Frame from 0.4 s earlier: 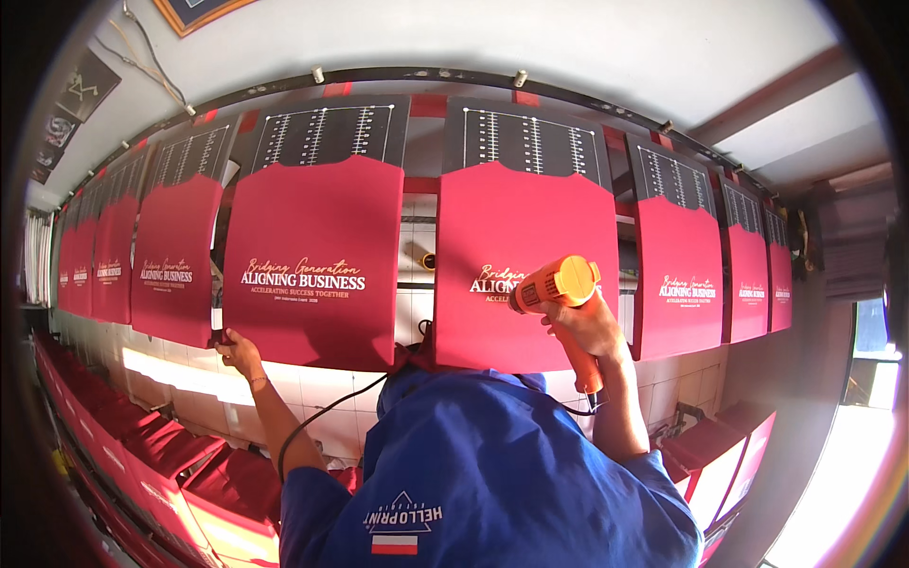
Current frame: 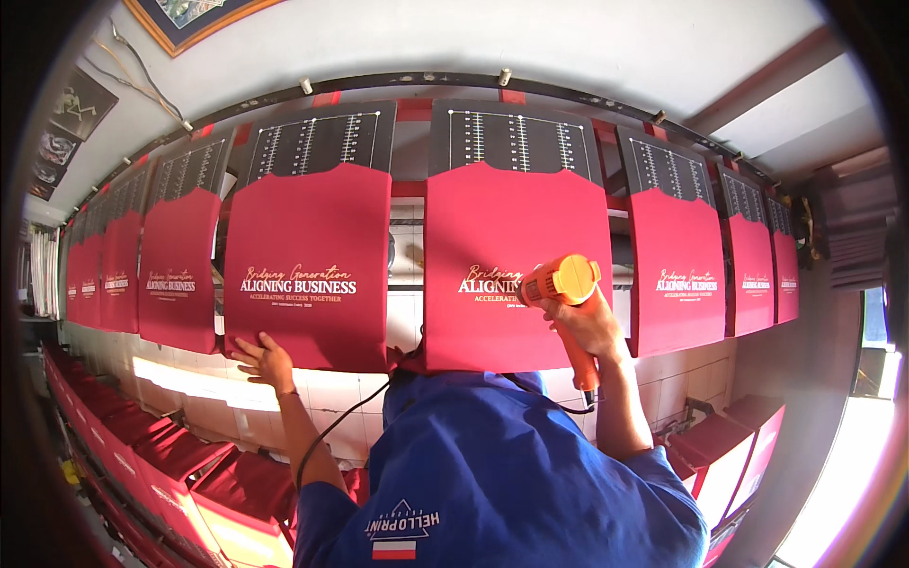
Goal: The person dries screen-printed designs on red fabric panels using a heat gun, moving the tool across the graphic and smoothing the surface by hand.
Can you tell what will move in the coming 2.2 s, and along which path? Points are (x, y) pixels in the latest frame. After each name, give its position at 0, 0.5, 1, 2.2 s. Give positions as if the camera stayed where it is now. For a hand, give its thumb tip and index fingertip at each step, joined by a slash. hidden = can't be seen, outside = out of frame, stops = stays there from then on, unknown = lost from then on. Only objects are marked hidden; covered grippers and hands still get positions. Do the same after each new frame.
orange heat gun: (567, 294) (588, 298) (611, 299) (634, 308)
left hand: (262, 333)/(236, 340) (465, 300)/(444, 264) (489, 299)/(474, 263) (500, 343)/(491, 304)
right hand: (543, 300)/(546, 281) (567, 306)/(573, 286) (588, 302)/(600, 282) (616, 307)/(628, 290)

